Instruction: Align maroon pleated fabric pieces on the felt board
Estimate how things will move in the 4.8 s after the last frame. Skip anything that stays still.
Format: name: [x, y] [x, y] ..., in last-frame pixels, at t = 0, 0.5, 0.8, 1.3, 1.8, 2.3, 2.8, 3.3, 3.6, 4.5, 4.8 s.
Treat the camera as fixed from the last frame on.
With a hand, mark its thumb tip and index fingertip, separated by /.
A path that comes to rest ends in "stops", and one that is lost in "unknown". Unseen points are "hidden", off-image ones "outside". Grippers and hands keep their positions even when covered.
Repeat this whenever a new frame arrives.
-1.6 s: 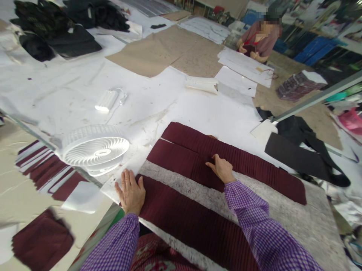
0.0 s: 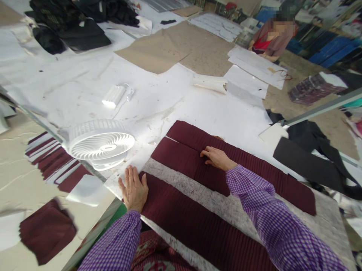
right hand: [206, 161]/[201, 156] [209, 165]/[208, 157] [218, 167]/[218, 163] [218, 167]/[221, 167] [218, 167]/[217, 159] [211, 163]/[206, 158] [218, 167]/[217, 162] [218, 167]/[222, 169] [217, 167]/[222, 168] [215, 166]/[210, 158] [213, 166]/[213, 162]

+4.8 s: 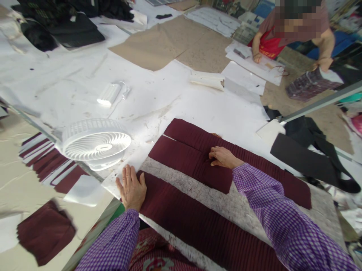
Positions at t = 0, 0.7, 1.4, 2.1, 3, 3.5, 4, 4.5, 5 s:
right hand: [211, 163]/[211, 160] [213, 169]/[212, 169] [203, 179]/[204, 176] [211, 179]/[204, 174] [211, 182]/[203, 176] [210, 181]/[203, 176] [206, 183]/[201, 177] [208, 185]/[202, 179] [213, 182]/[204, 175]

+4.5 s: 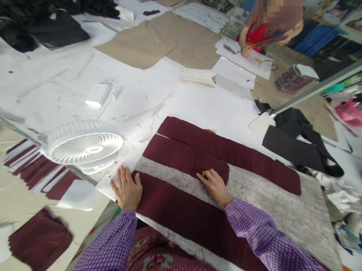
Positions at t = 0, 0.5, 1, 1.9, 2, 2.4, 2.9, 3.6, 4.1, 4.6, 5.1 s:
right hand: [203, 180]/[197, 174] [208, 177]/[198, 171] [199, 182]/[198, 172] [204, 159]/[202, 158] [205, 160]/[203, 155] [217, 163]/[218, 162] [215, 163]/[220, 163] [217, 163]/[223, 161] [218, 165]/[218, 165] [221, 167]/[226, 163] [222, 168]/[224, 163]

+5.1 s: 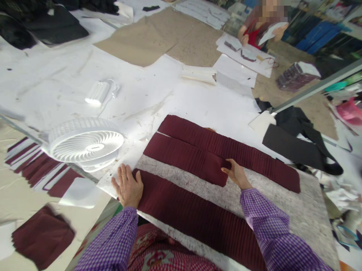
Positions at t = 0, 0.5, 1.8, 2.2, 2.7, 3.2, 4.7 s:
right hand: [222, 166]/[224, 161] [223, 169]/[223, 160] [222, 167]/[225, 166] [222, 168]/[225, 162] [228, 167]/[232, 163] [224, 170]/[227, 168] [223, 172]/[227, 170]

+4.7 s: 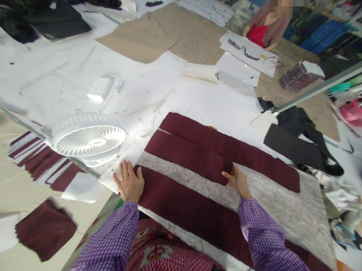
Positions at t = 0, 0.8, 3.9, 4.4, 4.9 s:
fanned-out maroon fabric pieces: [210, 166] [122, 189] stops
stack of maroon fabric squares: [46, 230] [46, 230] outside outside hidden
left hand: [141, 169]/[130, 160] [141, 168]/[130, 160] outside outside unknown
right hand: [224, 170]/[227, 169] [208, 160]/[211, 149] unknown

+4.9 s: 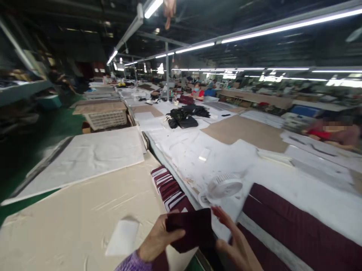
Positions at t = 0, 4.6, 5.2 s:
stack of maroon fabric squares: [190, 229] [237, 250] [227, 251]
left hand: [185, 228]/[186, 218] [218, 235]/[219, 226] [214, 233]/[210, 208]
right hand: [219, 240]/[217, 210] [262, 241]/[252, 238] [255, 250]/[253, 226]

